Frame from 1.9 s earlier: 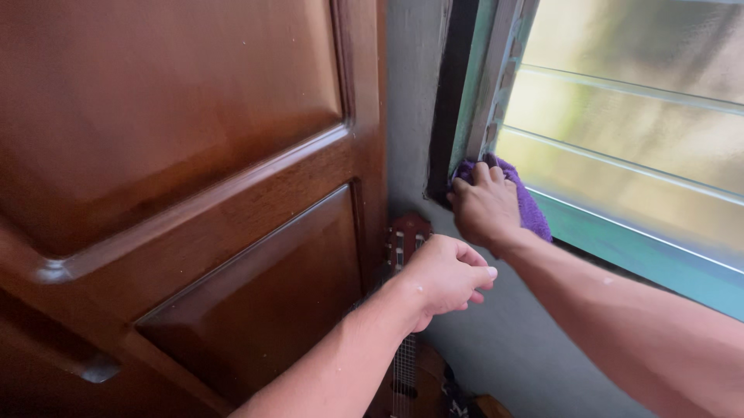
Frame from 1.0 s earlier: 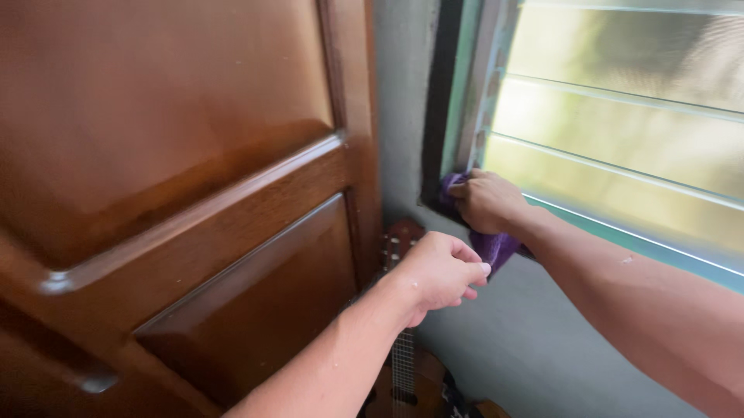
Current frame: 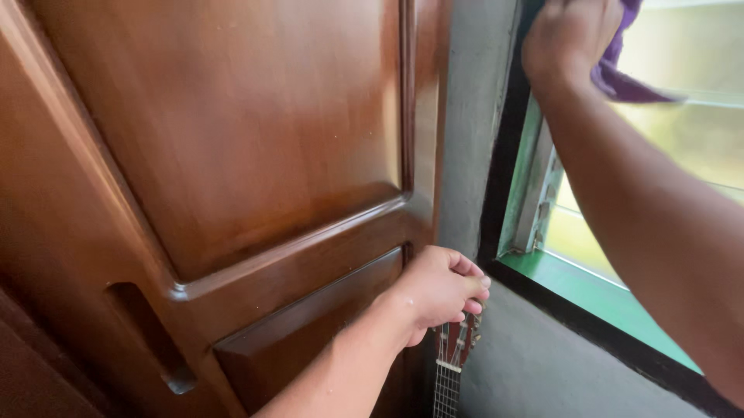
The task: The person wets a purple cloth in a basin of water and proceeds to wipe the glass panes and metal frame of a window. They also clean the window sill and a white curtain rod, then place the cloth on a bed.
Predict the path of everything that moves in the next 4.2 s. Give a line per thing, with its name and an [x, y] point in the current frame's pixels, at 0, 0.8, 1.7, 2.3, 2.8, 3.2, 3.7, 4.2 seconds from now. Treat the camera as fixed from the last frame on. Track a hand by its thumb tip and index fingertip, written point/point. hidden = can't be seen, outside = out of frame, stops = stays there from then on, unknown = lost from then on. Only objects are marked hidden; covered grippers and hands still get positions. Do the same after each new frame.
purple cloth: [616, 58] [556, 160] outside outside outside outside outside outside
left hand: [485, 283]/[482, 286] [525, 276]/[521, 279] outside outside outside outside outside outside
right hand: [561, 6]/[570, 7] [526, 184]/[543, 141] outside outside outside outside unknown

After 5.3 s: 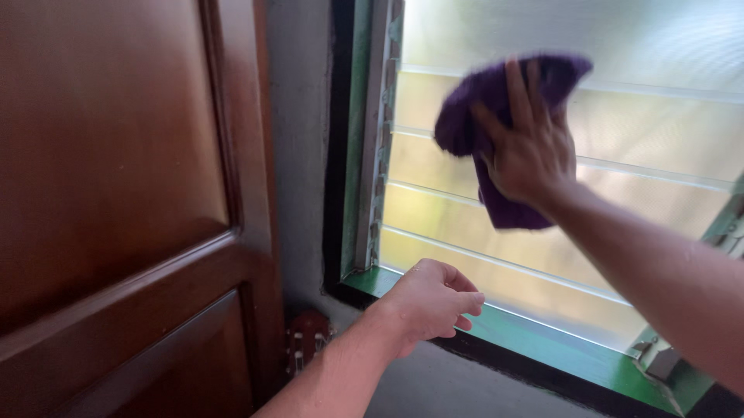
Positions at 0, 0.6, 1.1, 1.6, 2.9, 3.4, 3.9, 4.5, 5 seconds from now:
purple cloth: [500, 122] [400, 165] [367, 90] [396, 126] [487, 102] [624, 219] [593, 242] [536, 316] [385, 273]
left hand: [479, 299]/[476, 302] [447, 309]/[444, 310] [418, 310]/[415, 313] [438, 321]/[434, 324] [543, 351]/[533, 355] [606, 377]/[599, 380] [585, 365]/[577, 369] [476, 363]/[473, 367] [383, 386]/[382, 391]
right hand: [476, 150]/[472, 108] [405, 193]/[391, 160] [384, 32]/outside [398, 108]/[388, 78] [514, 86]/[515, 36] [608, 218]/[670, 168] [599, 256]/[608, 215] [502, 318]/[546, 306] [349, 298]/[377, 271]

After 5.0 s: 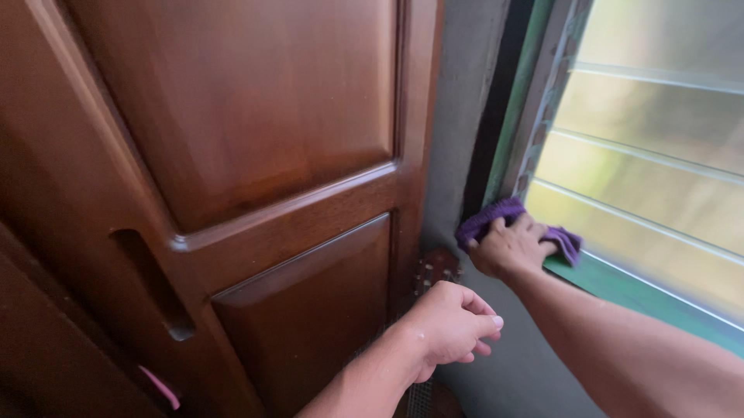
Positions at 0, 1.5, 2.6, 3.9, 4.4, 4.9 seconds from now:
purple cloth: [511, 223] outside outside outside outside outside
left hand: [498, 322]/[495, 327] outside outside outside outside outside
right hand: [469, 241]/[502, 220] outside outside outside outside outside

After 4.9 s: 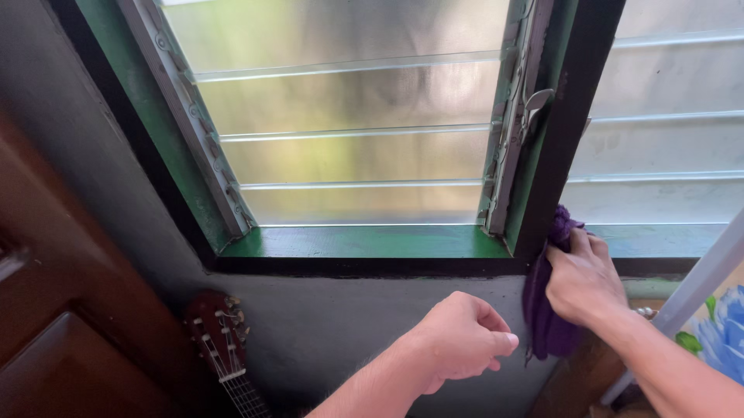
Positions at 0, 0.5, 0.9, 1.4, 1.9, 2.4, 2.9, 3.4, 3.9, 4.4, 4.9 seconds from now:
purple cloth: [546, 284] [573, 280] [572, 277] [472, 266] [397, 280] [365, 302] [379, 253] [417, 251] [425, 237] [441, 74] [418, 85]
frosted glass window louvers: [343, 33] [343, 33] [343, 33] [343, 33] [343, 33] [343, 33] [328, 79] [335, 74] [273, 77] stops
metal window lever: [537, 102] [537, 102] [537, 102] [537, 102] [537, 102] [537, 102] [540, 119] [515, 172] [515, 180] [514, 187] [514, 187]
left hand: [511, 341]/[506, 342] [500, 345]/[496, 348] [487, 344]/[483, 345] [462, 323]/[458, 324] [398, 301]/[355, 253] [373, 232]/[371, 232] [394, 180]/[389, 179] [429, 159]/[417, 159] [406, 173]/[423, 140] [368, 6]/outside [302, 93]/[299, 99]
right hand: [560, 269]/[548, 251] [571, 277]/[558, 252] [584, 265]/[586, 246] [472, 267]/[479, 231] [408, 255]/[378, 240] [545, 92]/[545, 63] [533, 129]/[541, 122] [491, 232]/[507, 183] [475, 165]/[480, 169] outside outside/[352, 44]

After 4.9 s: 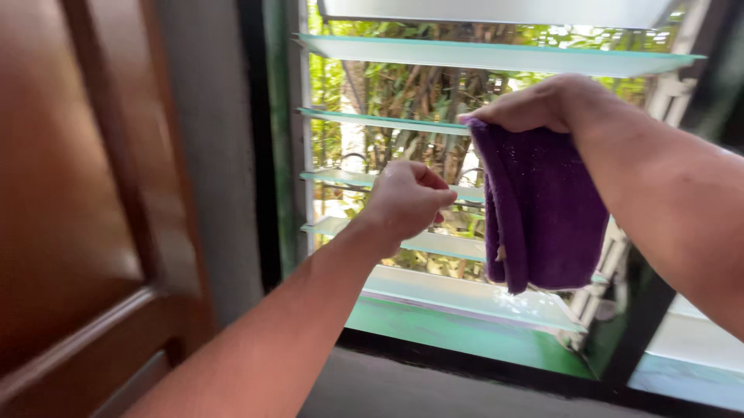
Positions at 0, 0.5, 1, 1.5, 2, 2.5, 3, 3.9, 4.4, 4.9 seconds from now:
purple cloth: [541, 203] [434, 181] [580, 211] [414, 187] [434, 184] [591, 193] [560, 199] [394, 176] [502, 189] [572, 201]
left hand: [458, 194]/[450, 197] [436, 227]/[430, 232] [485, 246]/[479, 252] [388, 229]/[383, 235] [391, 214]/[385, 218] [394, 218]/[389, 222] [397, 222]/[391, 226] [348, 236]/[343, 241] [419, 257]/[414, 260] [470, 271]/[465, 275]
right hand: [462, 121]/[487, 163] [407, 130]/[394, 117] [519, 124]/[535, 125] [342, 135]/[361, 116] [387, 146]/[357, 114] [524, 125]/[547, 147] [515, 109]/[532, 142] [327, 126]/[348, 123] [452, 142]/[477, 111] [535, 164]/[542, 149]

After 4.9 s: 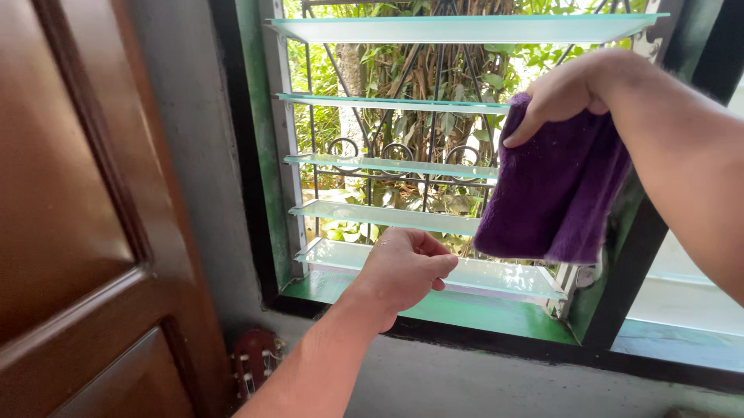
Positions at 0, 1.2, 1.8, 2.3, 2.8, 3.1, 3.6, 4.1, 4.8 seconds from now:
purple cloth: [552, 180] [487, 191] [557, 196] [493, 195] [575, 198] [664, 232] [556, 221] [601, 119] [461, 119]
left hand: [455, 260]/[450, 264] [385, 284]/[380, 289] [453, 292]/[448, 297] [455, 286]/[450, 289] [475, 302]/[467, 308] [494, 311]/[485, 315] [560, 257]/[551, 246] [584, 116]/[575, 112] [447, 99]/[443, 102]
right hand: [515, 145]/[521, 129] [411, 140]/[430, 113] [576, 118]/[547, 94] [448, 112]/[448, 112] [608, 131]/[583, 103] [723, 166]/[705, 152] [635, 130]/[635, 128] outside [370, 23]/[396, 41]

